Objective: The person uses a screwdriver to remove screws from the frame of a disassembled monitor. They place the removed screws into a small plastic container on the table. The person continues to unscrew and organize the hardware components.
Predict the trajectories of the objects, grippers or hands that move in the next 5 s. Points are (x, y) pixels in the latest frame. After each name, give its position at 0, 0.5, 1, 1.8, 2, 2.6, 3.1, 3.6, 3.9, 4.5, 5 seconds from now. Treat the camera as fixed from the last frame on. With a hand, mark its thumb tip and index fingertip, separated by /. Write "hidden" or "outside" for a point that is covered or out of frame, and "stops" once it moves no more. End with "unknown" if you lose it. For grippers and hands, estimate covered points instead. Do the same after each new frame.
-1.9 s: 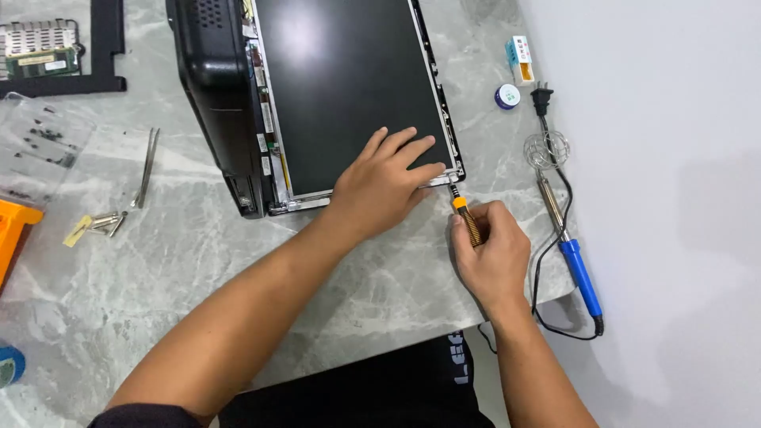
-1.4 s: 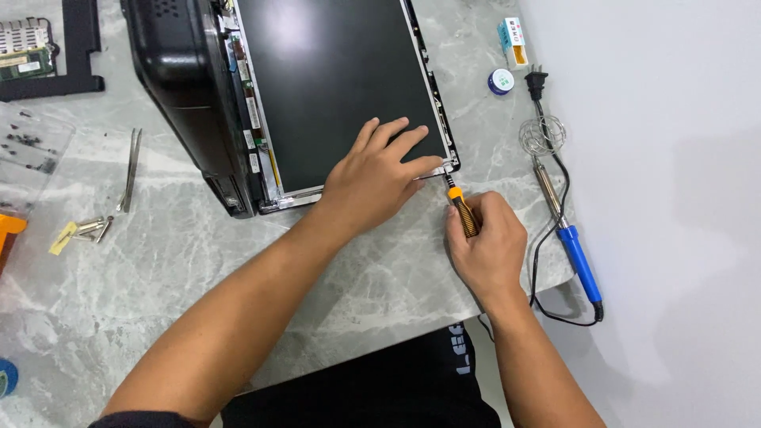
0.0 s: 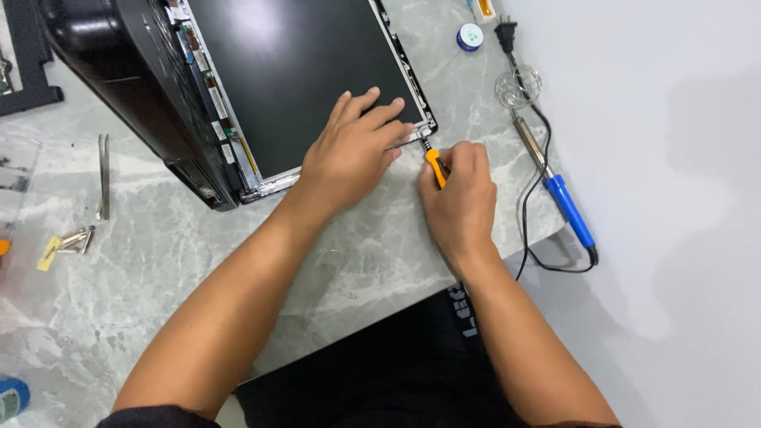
orange and black screwdriver: (435, 163) (438, 157) (434, 153) (430, 141) (434, 153) (433, 151) (433, 147) (426, 136) (432, 147) (433, 146) (440, 152)
left hand: (396, 151)/(406, 137) (397, 150)/(408, 136) (396, 148)/(408, 130) (398, 148)/(411, 130) (397, 147)/(411, 129) (396, 147)/(410, 128) (394, 146)/(410, 129) (395, 148)/(411, 128) (396, 146)/(410, 128) (398, 147)/(411, 131) (386, 151)/(380, 82)
right hand: (428, 166)/(446, 162) (427, 158)/(449, 152) (414, 159)/(443, 151) (437, 142)/(445, 157) (416, 152)/(442, 150) (422, 151)/(441, 147) (427, 142)/(436, 149) (421, 139)/(435, 145) (417, 143)/(434, 147) (416, 142)/(433, 145) (422, 150)/(439, 147)

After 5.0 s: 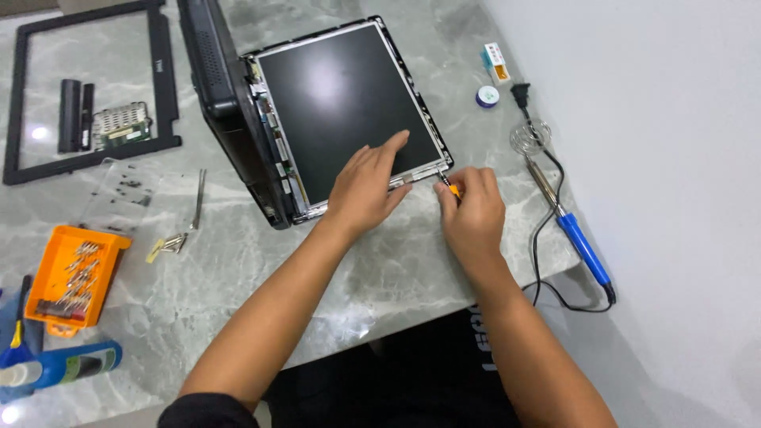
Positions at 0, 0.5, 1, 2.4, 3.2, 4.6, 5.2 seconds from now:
orange and black screwdriver: (453, 189) (395, 191) (362, 232) (321, 236) (285, 249) (296, 242) (299, 241)
left hand: (407, 187)/(403, 133) (295, 312)/(301, 294) (72, 256)/(83, 246) (260, 245)/(270, 245) (267, 248)/(273, 248) (272, 248)/(277, 246) (277, 249)/(278, 239)
right hand: (438, 187)/(452, 185) (381, 198)/(376, 183) (351, 240)/(346, 227) (319, 244)/(301, 227) (295, 245)/(292, 250) (299, 243)/(298, 250) (302, 244)/(300, 249)

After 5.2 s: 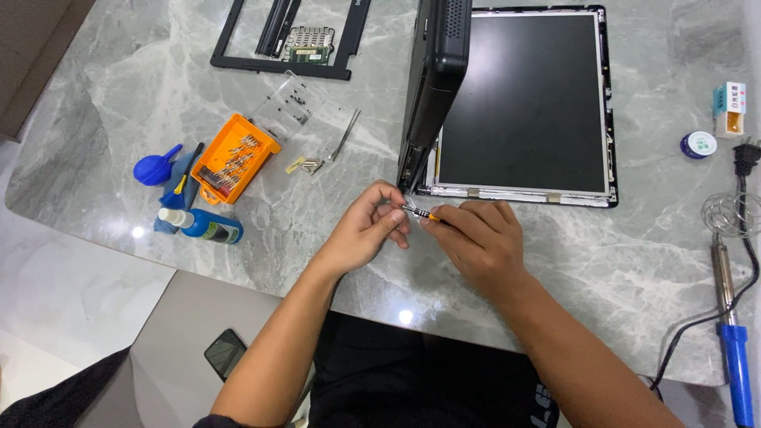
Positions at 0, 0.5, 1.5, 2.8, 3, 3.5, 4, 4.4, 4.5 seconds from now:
orange and black screwdriver: (430, 216) (431, 218) (431, 217) (595, 244) (582, 236) (571, 228) (566, 226) stops
left hand: (400, 212)/(404, 204) (399, 206)/(403, 205) (400, 209)/(402, 203) (531, 193)/(551, 167) (536, 195)/(552, 173) (535, 199)/(553, 175) (529, 194)/(555, 182) (533, 195)/(552, 194) (534, 195)/(553, 196)
right hand: (431, 220)/(427, 224) (431, 221)/(427, 225) (429, 221)/(427, 224) (584, 245)/(605, 232) (572, 239)/(586, 224) (572, 233)/(572, 224) (565, 233)/(565, 220) stops

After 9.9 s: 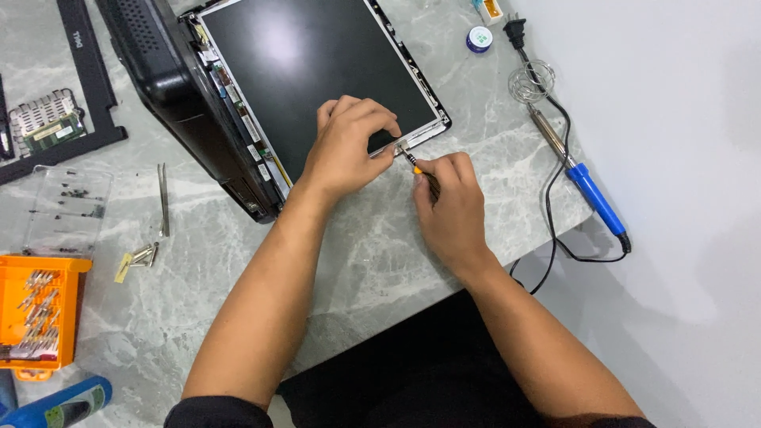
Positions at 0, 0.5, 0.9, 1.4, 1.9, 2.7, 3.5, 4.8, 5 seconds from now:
orange and black screwdriver: (420, 171) (428, 173) (435, 168) (431, 169) (431, 170) (433, 171) (428, 167) (421, 167) (420, 167)
right hand: (423, 178)/(419, 167) (428, 173)/(424, 166) (435, 168)/(434, 161) (432, 168)/(430, 162) (431, 169)/(428, 160) (434, 170)/(430, 160) (427, 166)/(424, 156) (424, 169)/(422, 160) (425, 170)/(421, 163)

